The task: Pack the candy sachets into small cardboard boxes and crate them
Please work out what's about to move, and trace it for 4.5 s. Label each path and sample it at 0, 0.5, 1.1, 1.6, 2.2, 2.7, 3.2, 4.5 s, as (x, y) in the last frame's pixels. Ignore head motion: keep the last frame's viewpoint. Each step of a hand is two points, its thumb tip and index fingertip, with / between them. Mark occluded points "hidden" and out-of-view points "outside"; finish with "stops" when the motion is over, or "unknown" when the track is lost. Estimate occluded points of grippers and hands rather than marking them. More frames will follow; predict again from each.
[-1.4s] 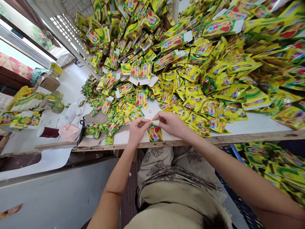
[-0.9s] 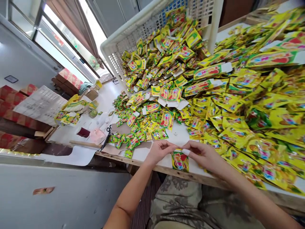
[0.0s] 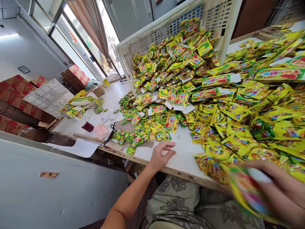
green candy sachet: (163, 135) (169, 140) (182, 150) stops
yellow candy sachet: hidden hidden hidden (198, 132) (197, 148) (185, 149) (204, 143) (185, 152)
left hand: (175, 152)/(175, 146) (170, 148)/(169, 138) (180, 141)/(180, 131) (173, 145)/(170, 141) (176, 144)/(174, 136) (177, 143)/(172, 134) (170, 141)/(166, 136) (185, 151)/(185, 143)

